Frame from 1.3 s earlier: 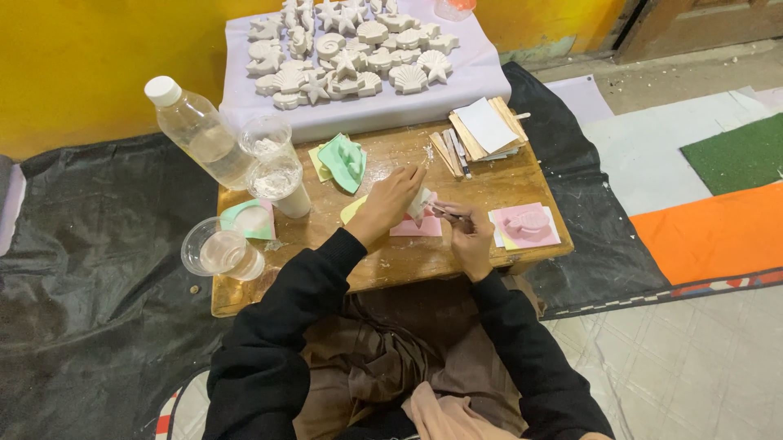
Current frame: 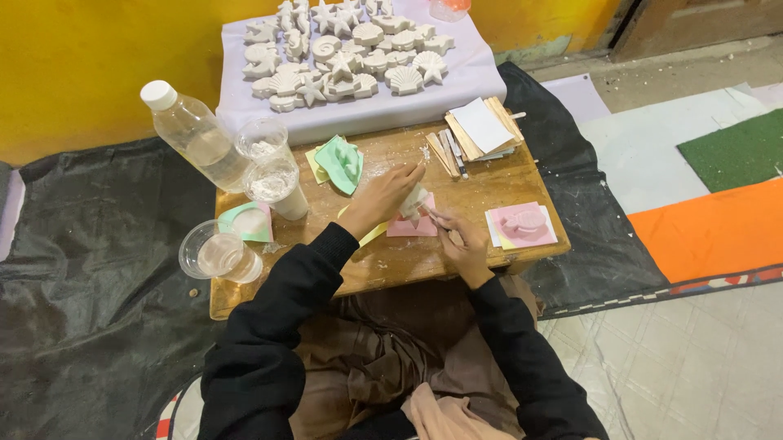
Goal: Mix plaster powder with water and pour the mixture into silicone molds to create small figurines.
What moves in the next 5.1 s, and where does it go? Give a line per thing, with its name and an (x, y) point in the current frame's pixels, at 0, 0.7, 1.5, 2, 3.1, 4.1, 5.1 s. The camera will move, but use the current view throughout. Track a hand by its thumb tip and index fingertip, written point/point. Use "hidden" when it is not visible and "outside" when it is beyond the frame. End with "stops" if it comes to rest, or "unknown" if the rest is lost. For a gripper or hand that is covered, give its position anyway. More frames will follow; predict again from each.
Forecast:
small plastic cup of plaster mixture: (412, 199) (412, 197) (411, 196) (413, 196) (413, 196) (401, 188) (394, 180)
plaster-coated stirring stick: (436, 218) (430, 221) (428, 223) (435, 216) (435, 220) (427, 218) (412, 194)
left hand: (392, 198)/(418, 174) (388, 206)/(415, 174) (389, 210)/(417, 174) (387, 206)/(417, 178) (385, 198)/(419, 177) (373, 194)/(404, 166) (377, 195)/(407, 164)
right hand: (430, 220)/(434, 221) (421, 230)/(426, 228) (418, 227)/(420, 229) (432, 221)/(433, 224) (432, 226)/(432, 230) (441, 224)/(439, 232) (418, 209)/(414, 213)

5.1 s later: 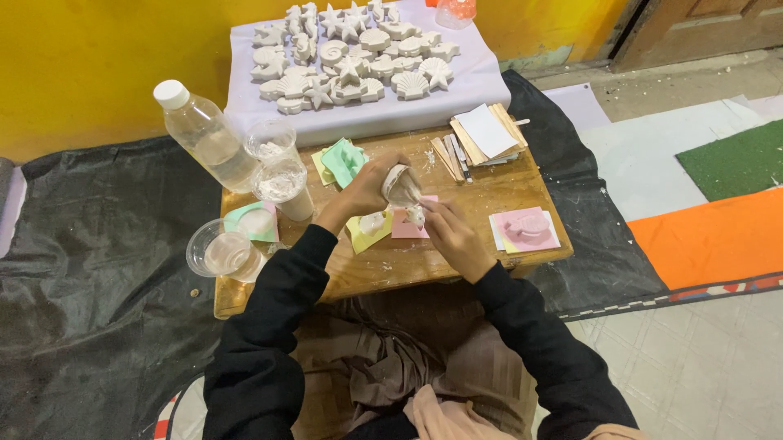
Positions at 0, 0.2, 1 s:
left hand: (383, 199)/(413, 168) (395, 192)/(415, 169) (416, 186)/(419, 161)

